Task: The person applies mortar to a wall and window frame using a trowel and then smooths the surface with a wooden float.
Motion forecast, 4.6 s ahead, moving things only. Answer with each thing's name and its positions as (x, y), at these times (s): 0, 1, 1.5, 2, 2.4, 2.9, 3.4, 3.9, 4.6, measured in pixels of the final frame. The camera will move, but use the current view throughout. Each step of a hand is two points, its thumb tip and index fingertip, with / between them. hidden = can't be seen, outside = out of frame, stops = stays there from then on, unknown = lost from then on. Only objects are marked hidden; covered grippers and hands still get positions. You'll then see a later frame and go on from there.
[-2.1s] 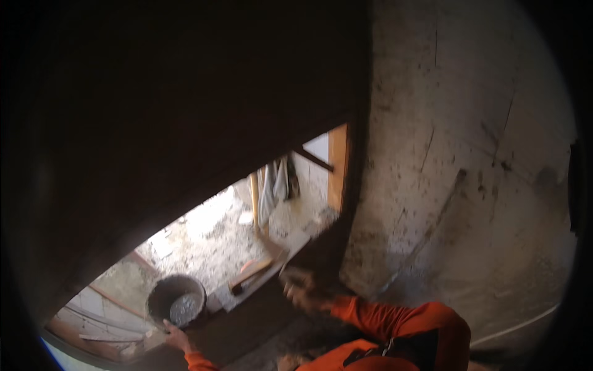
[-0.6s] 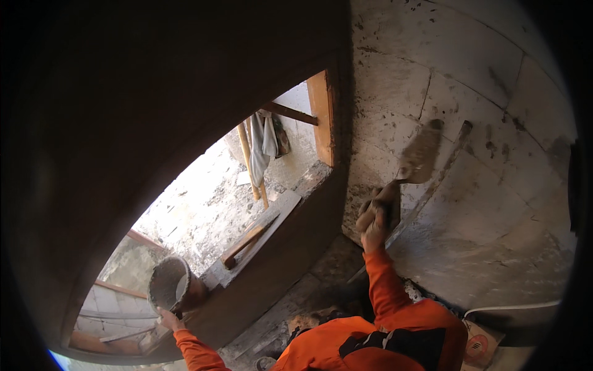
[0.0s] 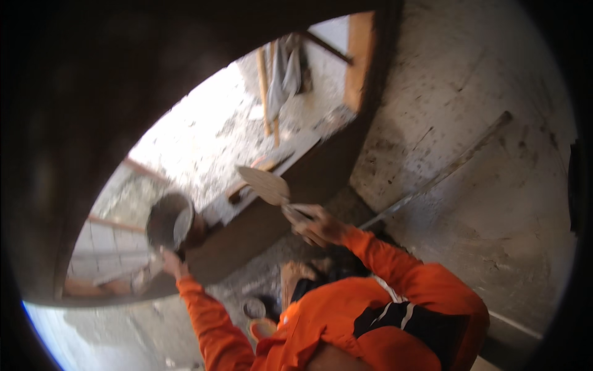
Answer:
pointed steel trowel with wooden handle: (276, 195) (169, 241) (185, 229) stops
long wooden float: (259, 181) (259, 181) (259, 181) (259, 181) (259, 181) (259, 181) (265, 177) (329, 130) (364, 139)
long straightedge bar: (435, 178) (431, 191) (227, 221) (151, 322) (171, 296) (169, 268) (181, 269) (179, 266) (299, 225)
left hand: (162, 246)/(168, 254) (158, 248)/(158, 251) (262, 240)/(234, 222) (138, 318)/(147, 305) (166, 281)/(164, 287) (163, 263)/(157, 266) (165, 261)/(159, 267) (165, 257)/(154, 264) (245, 183)/(236, 177)
right hand: (297, 226)/(286, 211) (448, 171)/(450, 175) (272, 224)/(279, 223) (288, 262)/(287, 253) (315, 224)/(315, 221) (308, 206)/(308, 198) (269, 178)/(259, 164) (339, 128)/(340, 110) (363, 147)/(367, 144)

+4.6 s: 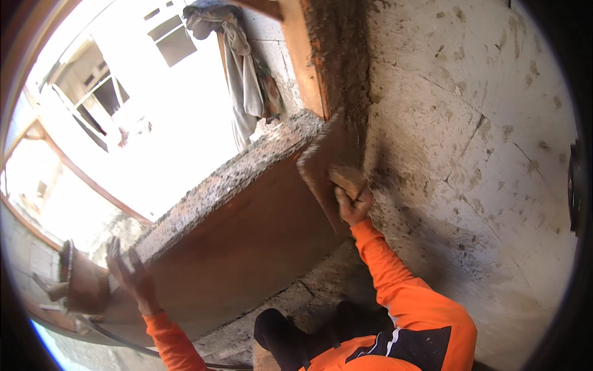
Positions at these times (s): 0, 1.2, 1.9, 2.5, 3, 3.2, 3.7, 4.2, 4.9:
long wooden float: (335, 172) outside outside outside outside outside (358, 163) (362, 39) (358, 77)
left hand: (128, 251)/(116, 241) (147, 241)/(136, 236) (143, 242)/(131, 236) (148, 242)/(133, 239) (148, 238)/(132, 232) (142, 245)/(128, 240) (138, 242)/(125, 233) (137, 236)/(121, 230) (138, 240)/(121, 232)
right hand: (338, 187)/(346, 179) outside outside unknown

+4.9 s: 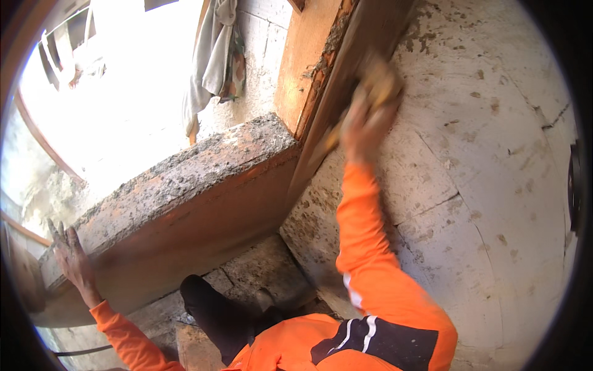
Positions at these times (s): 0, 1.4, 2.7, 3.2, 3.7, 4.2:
long wooden float: (347, 102) (365, 103) (392, 129) (426, 28) (427, 18) (473, 52)
left hand: (68, 229)/(51, 217) (79, 227)/(62, 220) (107, 205)/(91, 192) (107, 197)/(88, 187) stops
right hand: (368, 88)/(383, 73) (365, 96)/(388, 84) (367, 142)/(368, 138) outside outside (473, 33)/(482, 28)

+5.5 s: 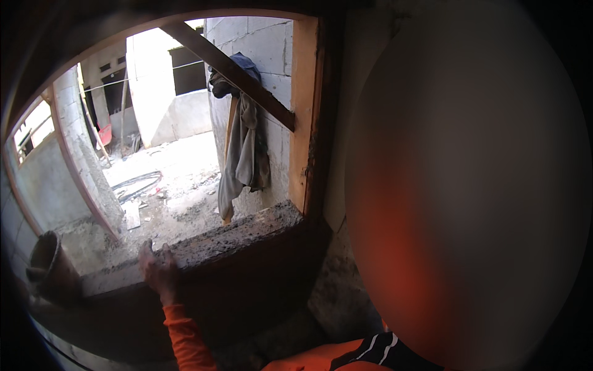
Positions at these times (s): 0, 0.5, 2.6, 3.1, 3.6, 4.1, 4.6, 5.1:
long wooden float: (357, 83) (352, 111) (331, 199) (334, 175) (328, 187) (329, 162) (333, 112) (341, 121)
right hand: (386, 80)/(380, 74) (390, 90)/(381, 83) (353, 196)/(344, 185) (365, 164)/(355, 151) (356, 182)/(347, 170) (364, 163)/(357, 151) (375, 97)/(373, 88) (368, 107)/(368, 98)

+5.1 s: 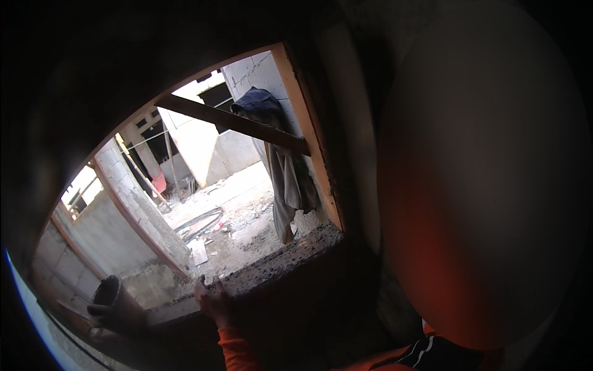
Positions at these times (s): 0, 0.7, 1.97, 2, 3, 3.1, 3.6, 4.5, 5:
long wooden float: (357, 130) (357, 141) (357, 108) (358, 102) (343, 281) (351, 299) (315, 350) (294, 308) (374, 160)
left hand: (213, 280)/(201, 279) (214, 279)/(203, 277) (214, 282)/(203, 279) (213, 283)/(202, 279) (357, 302)/(344, 297) (362, 322)/(347, 311) (341, 361)/(331, 349) (318, 326)/(301, 316) (372, 272)/(346, 238)
right hand: (378, 106)/(377, 96) (389, 175)/(392, 161) (343, 57)/(360, 44) (340, 54)/(356, 43) (382, 285)/(362, 301) (386, 283)/(365, 303) (397, 251)/(385, 271) (391, 279)/(395, 258) (369, 186)/(384, 164)

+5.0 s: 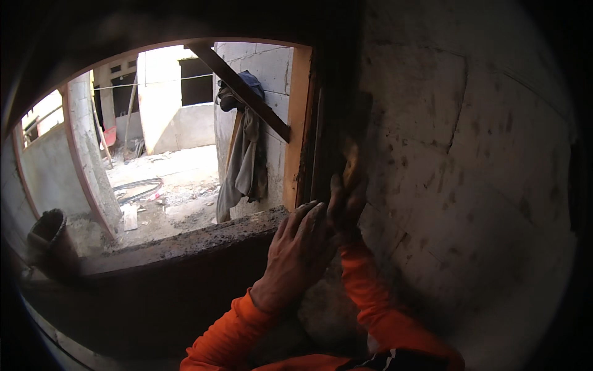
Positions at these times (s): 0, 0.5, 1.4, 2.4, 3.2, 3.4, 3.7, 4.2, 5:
long wooden float: (343, 158) (358, 58) (350, 100) (337, 114) (326, 209) (343, 158) (315, 81) (313, 203) (222, 26)
left hand: (330, 240)/(314, 207) (225, 279)/(220, 271) (215, 276)/(214, 270) (199, 321)/(199, 317) (201, 310)/(202, 306) (201, 302)/(201, 298) (214, 296)/(214, 292) (192, 310)/(191, 306) (181, 369)/(177, 365)
right hand: (335, 176)/(349, 164) (363, 22)/(378, 12) (347, 104)/(361, 91) (370, 91)/(365, 87) (352, 192)/(352, 182) (357, 162)/(367, 150) (312, 70)/(332, 51) (316, 193)/(327, 178) (296, 12)/(293, 23)

